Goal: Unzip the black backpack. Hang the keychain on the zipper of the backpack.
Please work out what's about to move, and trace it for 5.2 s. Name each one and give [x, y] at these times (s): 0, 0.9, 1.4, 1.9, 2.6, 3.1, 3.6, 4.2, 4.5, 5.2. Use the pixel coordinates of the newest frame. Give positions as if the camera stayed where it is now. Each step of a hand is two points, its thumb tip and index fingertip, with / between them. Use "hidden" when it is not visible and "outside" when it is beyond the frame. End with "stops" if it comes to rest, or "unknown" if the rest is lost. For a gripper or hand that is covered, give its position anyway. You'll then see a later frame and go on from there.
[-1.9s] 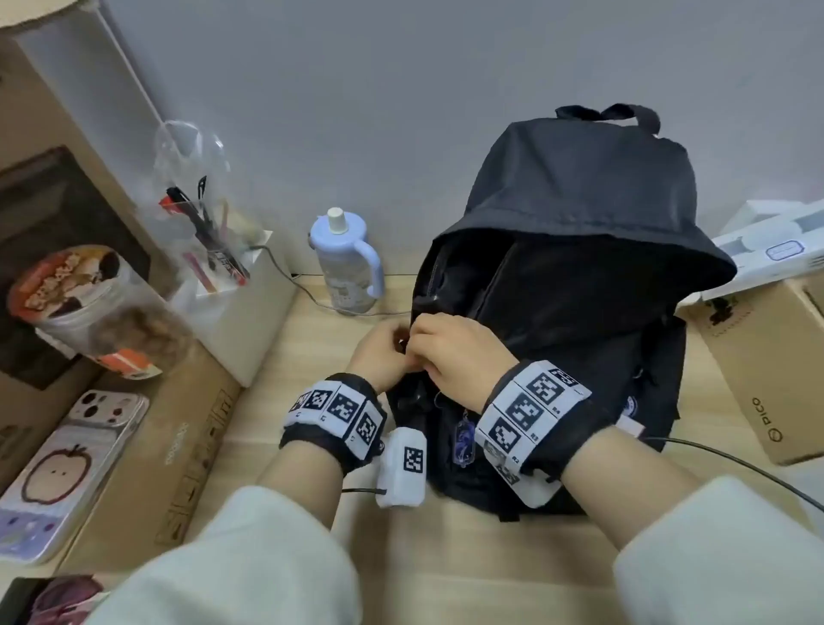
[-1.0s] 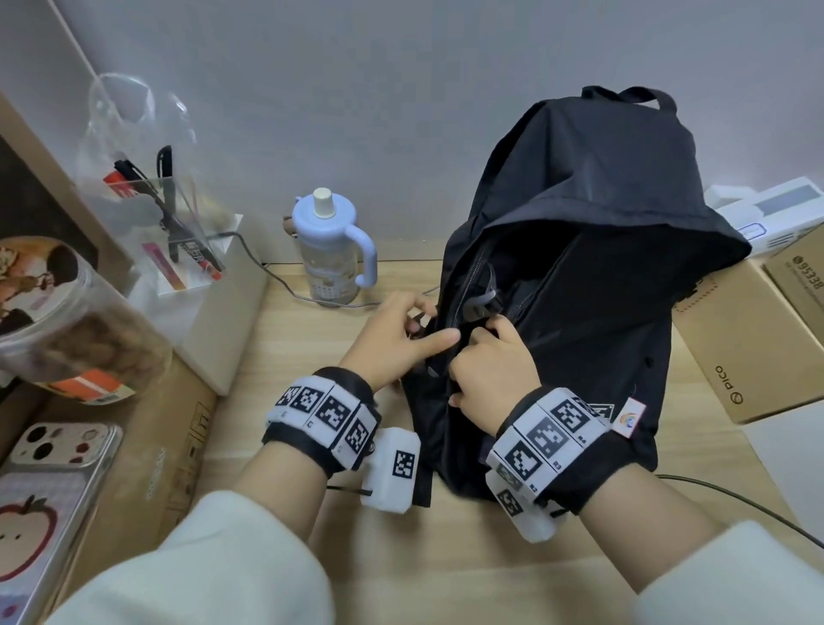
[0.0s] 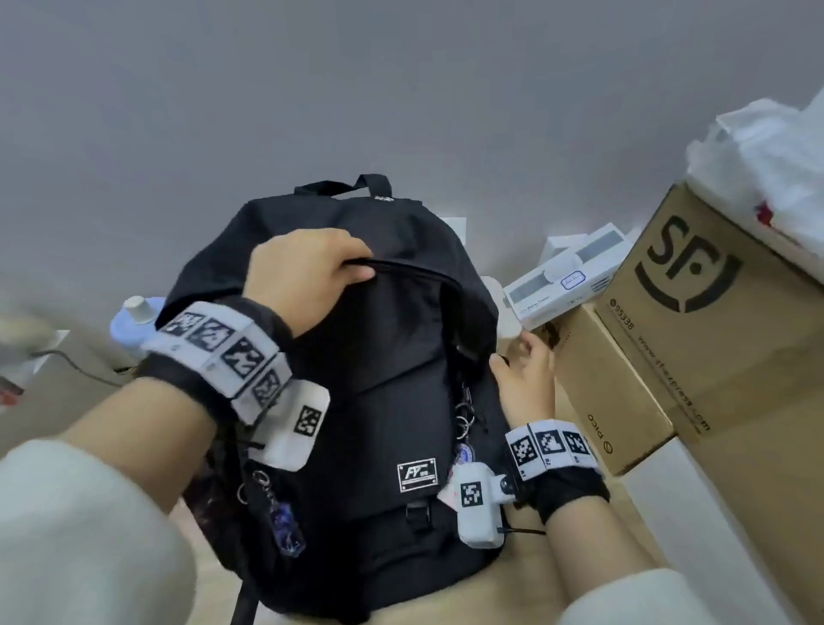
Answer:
black backpack: [354, 393] [325, 399] [324, 389] [323, 390] [332, 405] [391, 420] [354, 430] [342, 417] [340, 423] [352, 425]
keychain with round badge and pink square charm: [462, 451] [441, 466] [493, 415] [454, 362] [404, 313] [401, 193] [294, 209] [348, 292] [328, 305] [195, 258]
left hand: [373, 254]/[373, 248] [314, 257]/[314, 252] [457, 378]/[451, 386] [462, 326]/[451, 367] [417, 292]/[433, 350] [426, 160]/[437, 252] [295, 171]/[327, 230] [376, 269]/[384, 292] [348, 285]/[368, 313] [236, 246]/[218, 291]
right hand: [490, 355]/[513, 332] [443, 405]/[467, 414] [470, 372]/[465, 395] [429, 412]/[447, 374] [443, 423]/[438, 396] [477, 367]/[464, 321] [439, 278]/[444, 286] [432, 303]/[422, 279] [425, 321]/[421, 321] [445, 238]/[419, 273]

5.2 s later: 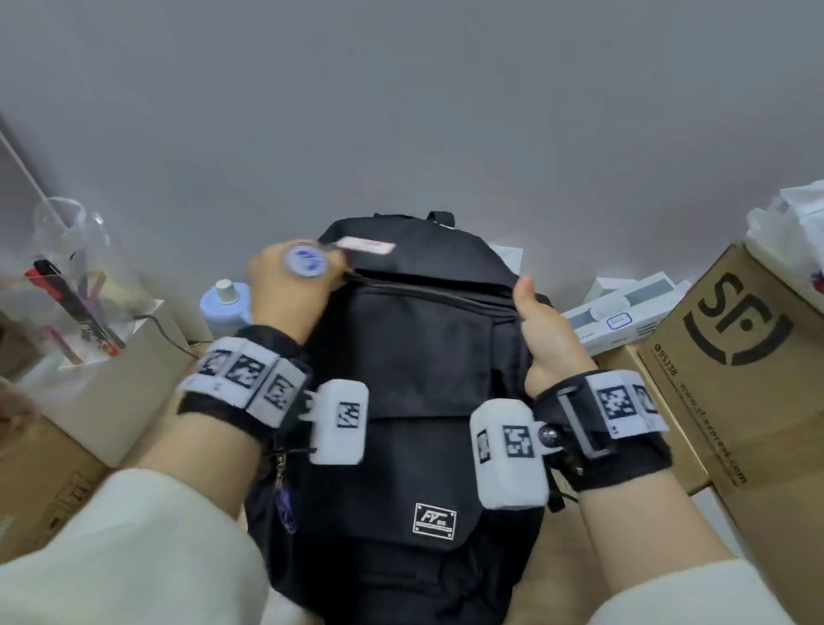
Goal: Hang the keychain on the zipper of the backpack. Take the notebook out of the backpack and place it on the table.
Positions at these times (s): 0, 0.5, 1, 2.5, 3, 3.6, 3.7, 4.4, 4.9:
black backpack: [406, 419] [413, 415] [418, 414] [417, 414] [429, 424] [423, 396] [424, 399] [460, 363] [460, 363]
keychain with round badge and pink square charm: [322, 255] [267, 291] [242, 402] [289, 368] stops
lavender notebook: hidden hidden hidden [403, 383] [406, 401] [397, 324] [410, 315] [161, 562] [100, 557]
left hand: [343, 249]/[324, 284] [311, 267]/[325, 282] [271, 380]/[267, 419] [356, 468]/[383, 410] [352, 465]/[403, 414] [372, 412]/[399, 370] [393, 405]/[406, 357] [129, 571]/[131, 525] [50, 548]/[51, 525]
right hand: [514, 265]/[482, 293] [333, 317]/[368, 310] [353, 321]/[369, 245] [427, 431]/[430, 358] [429, 397]/[442, 384] [440, 295]/[438, 284] [463, 280]/[458, 268] [262, 540]/[246, 513] [178, 569]/[196, 478]

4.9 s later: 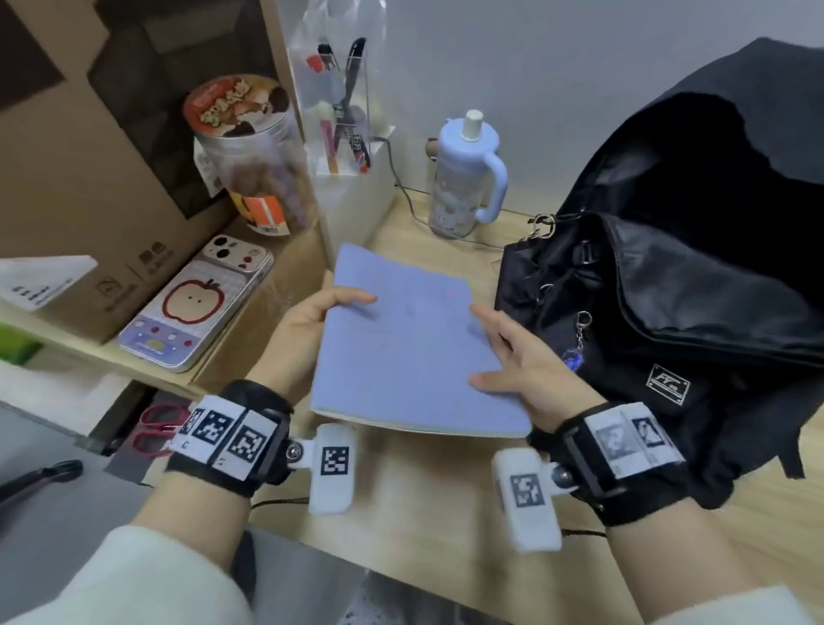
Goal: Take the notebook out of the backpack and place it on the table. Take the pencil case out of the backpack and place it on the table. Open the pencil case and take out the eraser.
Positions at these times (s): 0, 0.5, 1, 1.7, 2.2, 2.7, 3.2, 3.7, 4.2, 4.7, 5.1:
black backpack: [689, 277] [689, 277] [688, 281] [716, 301] [746, 276] [759, 278] [743, 292] outside [765, 305] stops
lavender notebook: [412, 345] [400, 403] [389, 387] stops
translucent white mesh pencil case: hidden hidden hidden [670, 332] [796, 289] outside outside outside outside [522, 306] [442, 325]
left hand: [351, 326]/[373, 305] [354, 417]/[375, 377] [755, 263]/[777, 228] [662, 394]/[652, 423] [652, 394]/[651, 428] [697, 292]/[689, 220] [687, 262]/[700, 243] outside outside [514, 317]/[521, 314] [480, 367]/[499, 364]
right hand: [468, 378]/[465, 305] [459, 413]/[450, 397] [778, 241]/[741, 233] [741, 258]/[725, 241] [582, 362]/[570, 353] outside outside outside outside [554, 406]/[540, 364] [493, 362]/[478, 361]

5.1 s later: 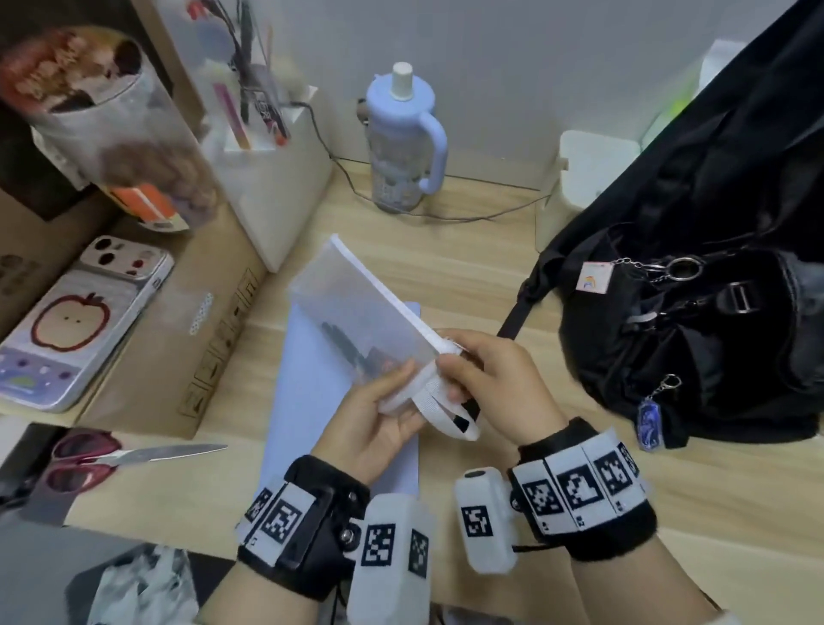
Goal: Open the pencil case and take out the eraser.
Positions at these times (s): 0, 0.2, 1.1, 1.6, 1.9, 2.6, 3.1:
translucent white mesh pencil case: [373, 322] [361, 314] [448, 304] [384, 250] [418, 261] [445, 299] [432, 304]
left hand: [422, 363]/[446, 355] [398, 361]/[417, 348] [436, 414]/[441, 354] [428, 346]/[416, 296] [428, 375]/[429, 320] [439, 357]/[417, 287] [390, 337]/[421, 308]
right hand: [437, 355]/[420, 356] [439, 351]/[425, 346] [472, 266]/[496, 208] [446, 345]/[441, 322] [471, 307]/[468, 302] [448, 321]/[430, 305] [486, 308]/[465, 278]

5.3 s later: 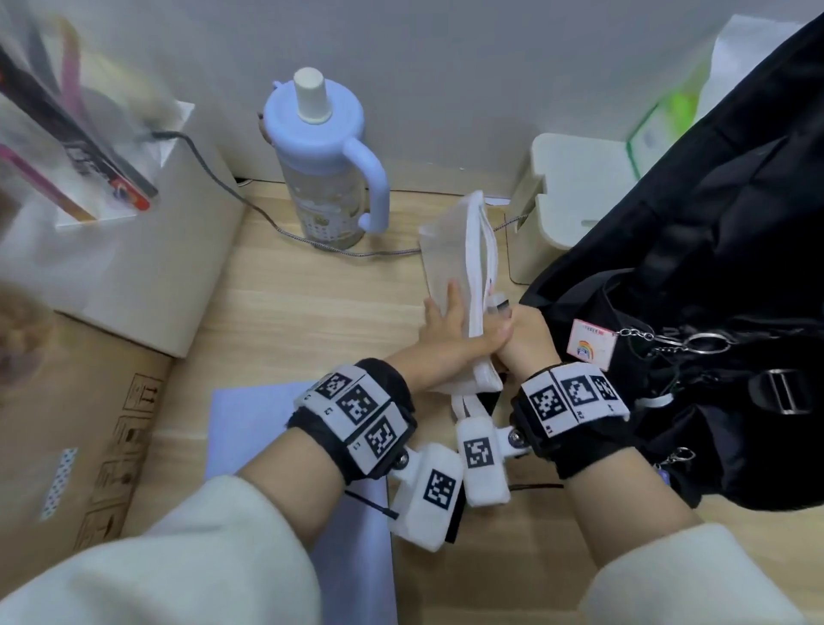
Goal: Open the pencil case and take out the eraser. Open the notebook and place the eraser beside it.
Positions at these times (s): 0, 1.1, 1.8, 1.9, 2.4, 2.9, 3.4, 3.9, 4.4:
lavender notebook: [296, 496] [302, 514] [367, 560] [369, 559] [347, 521] [443, 557] [383, 571] [350, 579] [350, 579]
translucent white mesh pencil case: [461, 290] [435, 283] stops
small white eraser: [500, 305] [406, 499] [429, 557] [439, 558] [494, 491] [540, 552] [531, 622] [577, 624] outside
green pencil: hidden hidden hidden hidden hidden hidden hidden [565, 558] [534, 585]
left hand: [532, 326]/[465, 276] [250, 542]/[222, 499] [398, 522]/[409, 524] [404, 542]/[409, 523] [342, 480]/[336, 468] [366, 557]/[380, 593] [401, 615]/[389, 518] [379, 615]/[353, 522] [374, 619]/[346, 516]
right hand: [477, 315]/[483, 322] [386, 500]/[395, 515] [387, 552]/[400, 540] [397, 550]/[388, 538] [484, 483]/[470, 449] [517, 539]/[521, 480] [523, 592]/[532, 535] [582, 600]/[570, 569] [572, 587]/[565, 562]

